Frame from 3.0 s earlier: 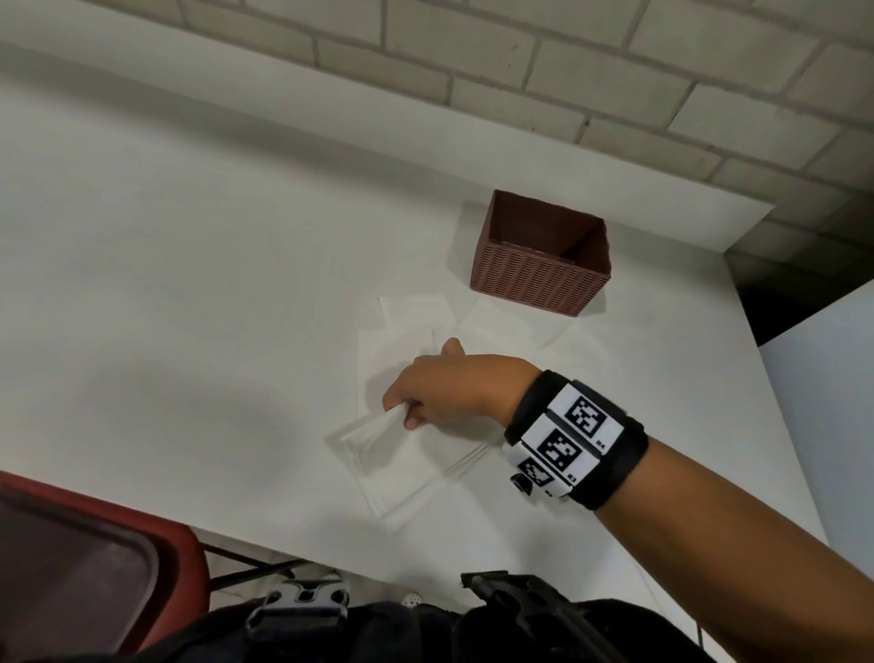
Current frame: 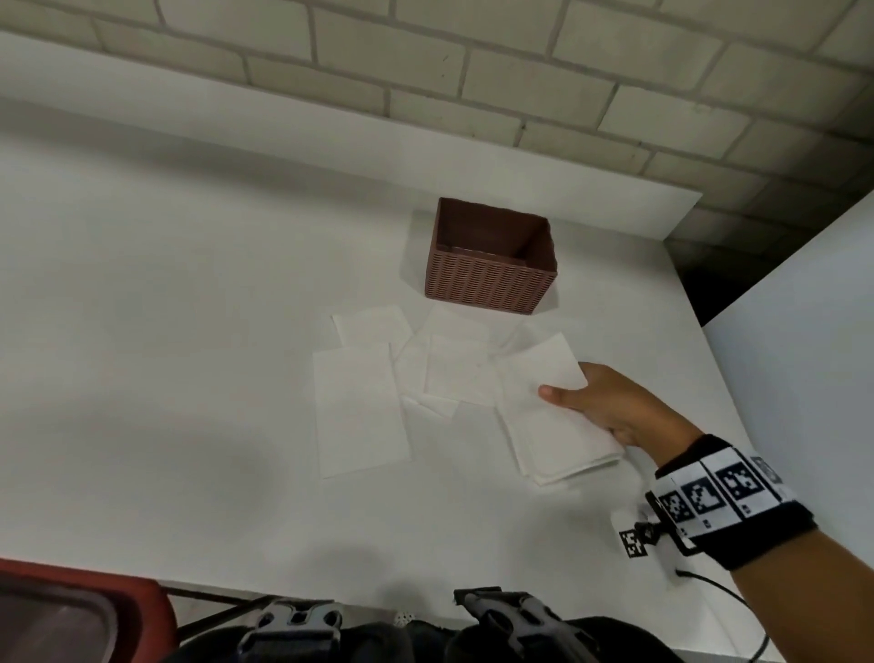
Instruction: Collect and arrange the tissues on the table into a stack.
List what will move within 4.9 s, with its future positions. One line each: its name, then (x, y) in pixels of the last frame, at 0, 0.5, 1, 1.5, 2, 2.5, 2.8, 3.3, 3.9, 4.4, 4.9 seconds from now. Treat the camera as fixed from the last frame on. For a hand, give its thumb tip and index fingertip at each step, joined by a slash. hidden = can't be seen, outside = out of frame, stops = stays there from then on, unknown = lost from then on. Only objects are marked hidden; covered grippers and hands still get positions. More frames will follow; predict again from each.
stack of white tissues: hidden hidden hidden (495, 327) (464, 328) (477, 281) (481, 277) (478, 283) (400, 310) (373, 280) (361, 289)
small bunch of white tissues: hidden hidden hidden hidden hidden hidden hidden hidden (544, 359) (518, 385) (522, 392)

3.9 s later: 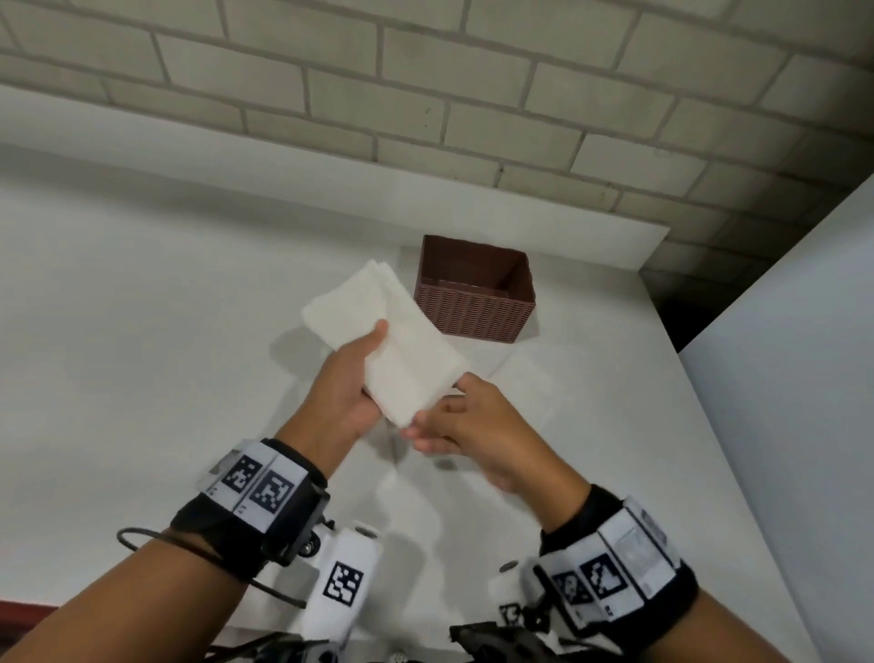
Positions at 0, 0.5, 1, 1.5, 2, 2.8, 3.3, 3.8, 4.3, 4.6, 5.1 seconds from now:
stack of white tissues: (385, 342) (359, 313) (348, 322) (329, 321) (321, 328) (319, 327) (271, 291) (250, 309) (272, 316) (275, 318) (285, 326)
small bunch of white tissues: (522, 385) (502, 412) (505, 419) (518, 387) (468, 401) (462, 408) (366, 396) (348, 433) (341, 436) (415, 337) (416, 390)
left hand: (394, 324)/(405, 323) (367, 296)/(365, 290) (353, 305)/(351, 299) (335, 305)/(335, 301) (324, 312)/(326, 308) (324, 311)/(326, 307) (273, 273)/(272, 262) (252, 291)/(254, 282) (276, 298)/(280, 290) (277, 299)/(280, 294) (288, 308)/(292, 300)
right hand: (415, 415)/(419, 379) (519, 408)/(483, 370) (516, 401)/(512, 374) (523, 361)/(516, 364) (480, 383)/(481, 394) (460, 405)/(480, 385) (373, 371)/(366, 370) (342, 415)/(385, 393) (336, 408)/(354, 397) (421, 335)/(419, 333) (429, 363)/(453, 393)

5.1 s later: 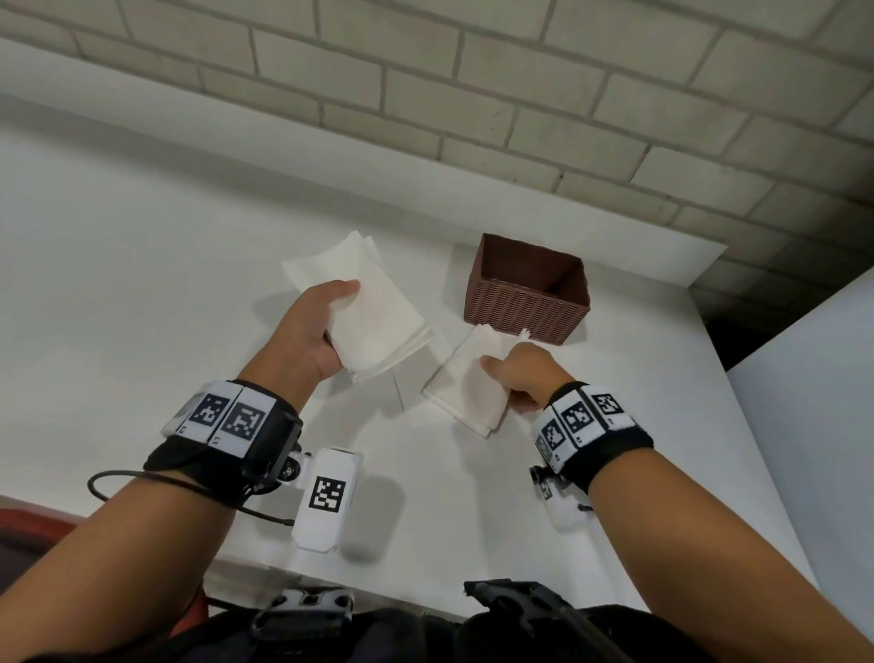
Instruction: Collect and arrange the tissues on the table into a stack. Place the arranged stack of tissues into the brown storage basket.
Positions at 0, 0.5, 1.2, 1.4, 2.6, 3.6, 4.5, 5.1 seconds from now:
stack of white tissues: (361, 305) (362, 308) (339, 323) (346, 334) (437, 337) (484, 377) (487, 379) (525, 323)
small bunch of white tissues: (472, 379) (489, 359) (446, 374) (448, 378) hidden hidden hidden hidden
left hand: (366, 288)/(368, 282) (368, 292)/(370, 287) (344, 318)/(340, 308) (351, 328)/(348, 320) (436, 301)/(453, 318) (445, 396)/(443, 347) (467, 403)/(460, 357) (495, 314)/(488, 312)
right hand: (483, 355)/(505, 385) (488, 344)/(500, 348) (428, 359)/(445, 347) (425, 351)/(459, 331) (428, 330)/(446, 310) (506, 413)/(519, 369) (491, 403)/(495, 362) (555, 323)/(554, 322)

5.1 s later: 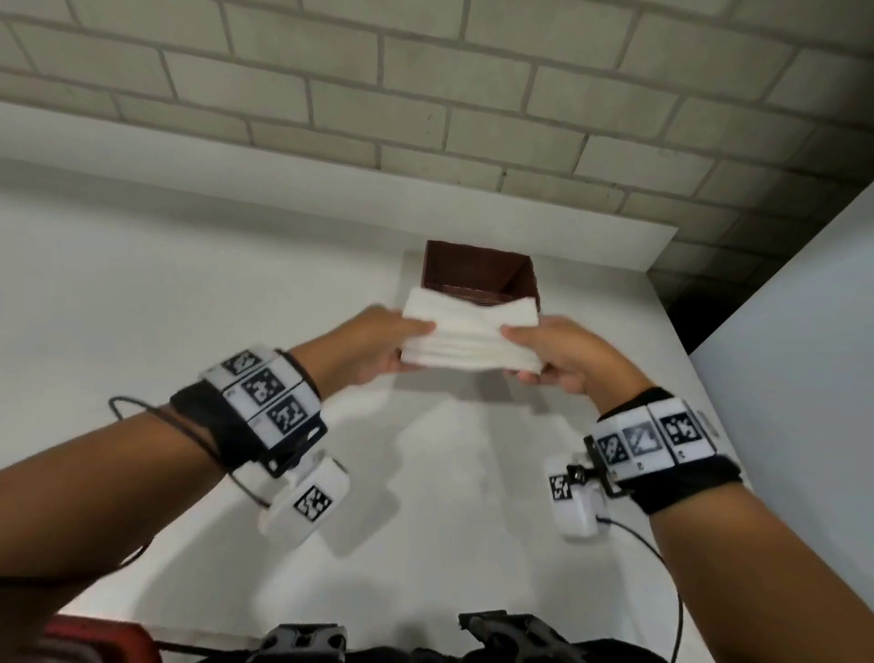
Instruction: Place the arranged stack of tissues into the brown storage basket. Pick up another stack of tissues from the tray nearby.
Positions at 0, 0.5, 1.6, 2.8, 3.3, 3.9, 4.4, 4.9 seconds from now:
stack of white tissues: (470, 332) (485, 272) hidden hidden hidden hidden hidden hidden
left hand: (435, 327)/(432, 324) (448, 271)/(459, 268) unknown
right hand: (499, 329)/(500, 328) (533, 268)/(526, 232) unknown

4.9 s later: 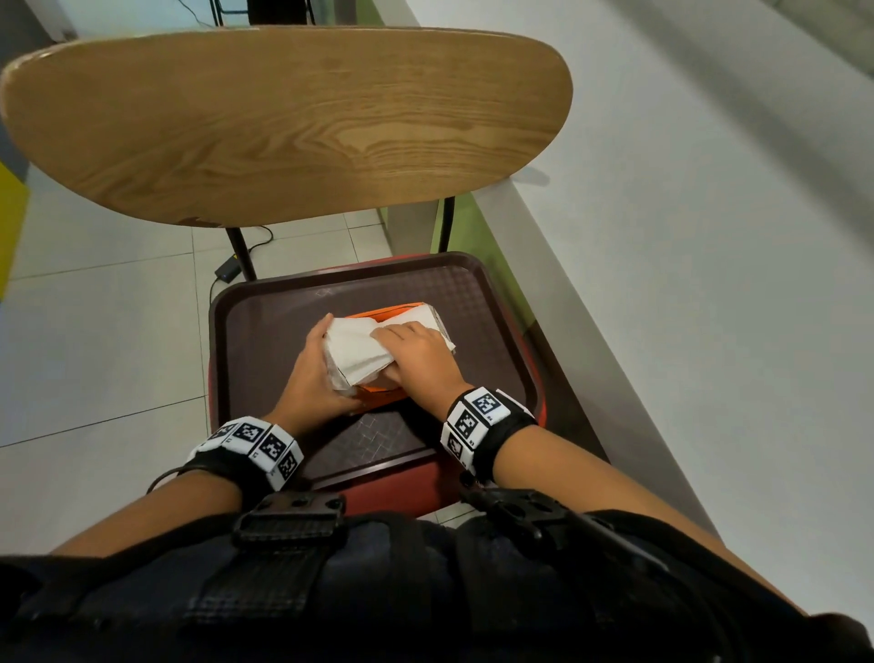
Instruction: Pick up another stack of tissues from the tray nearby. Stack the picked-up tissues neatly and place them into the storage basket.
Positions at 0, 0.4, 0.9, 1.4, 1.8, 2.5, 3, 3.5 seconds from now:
thick stack of white tissues: (382, 344) (386, 284) (649, 318) outside outside outside outside outside
orange plastic tissue pack: (388, 358) (385, 368) (531, 387) stops
left hand: (381, 405)/(335, 317) (397, 387)/(325, 288) (667, 259)/(677, 303) outside outside outside outside outside
right hand: (380, 366)/(374, 337) (404, 318)/(408, 275) (644, 352)/(660, 289) outside outside outside outside outside

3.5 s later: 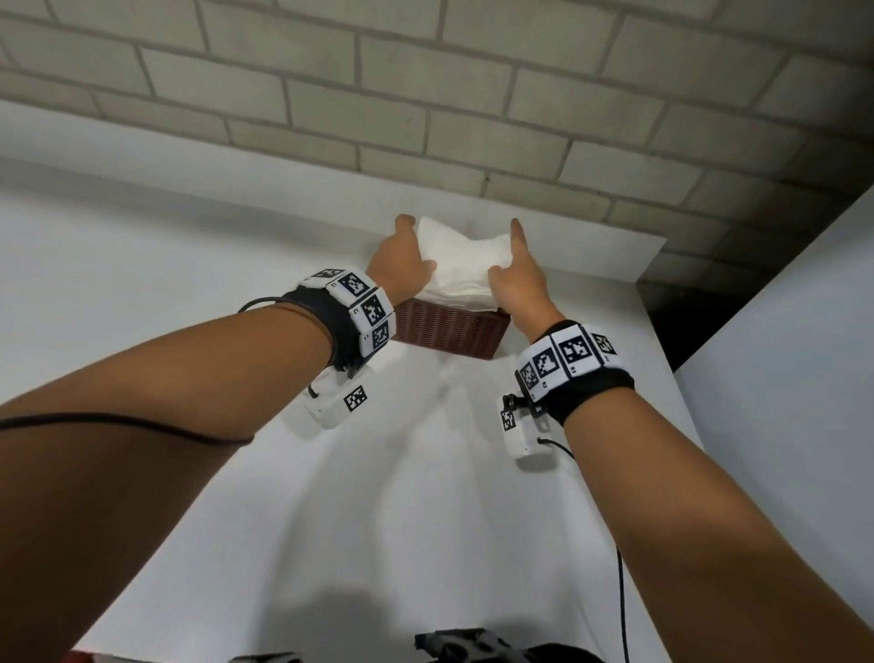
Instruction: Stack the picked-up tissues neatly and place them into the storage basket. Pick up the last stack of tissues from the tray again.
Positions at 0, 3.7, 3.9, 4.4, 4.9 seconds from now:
thick stack of white tissues: (462, 264) hidden hidden hidden (447, 290)
thin stack of white tissues: hidden outside outside outside (74, 570)
left hand: (432, 262)/(408, 224) outside outside outside (122, 496)/(167, 475)
right hand: (502, 272)/(518, 217) outside outside outside (6, 622)/(101, 479)

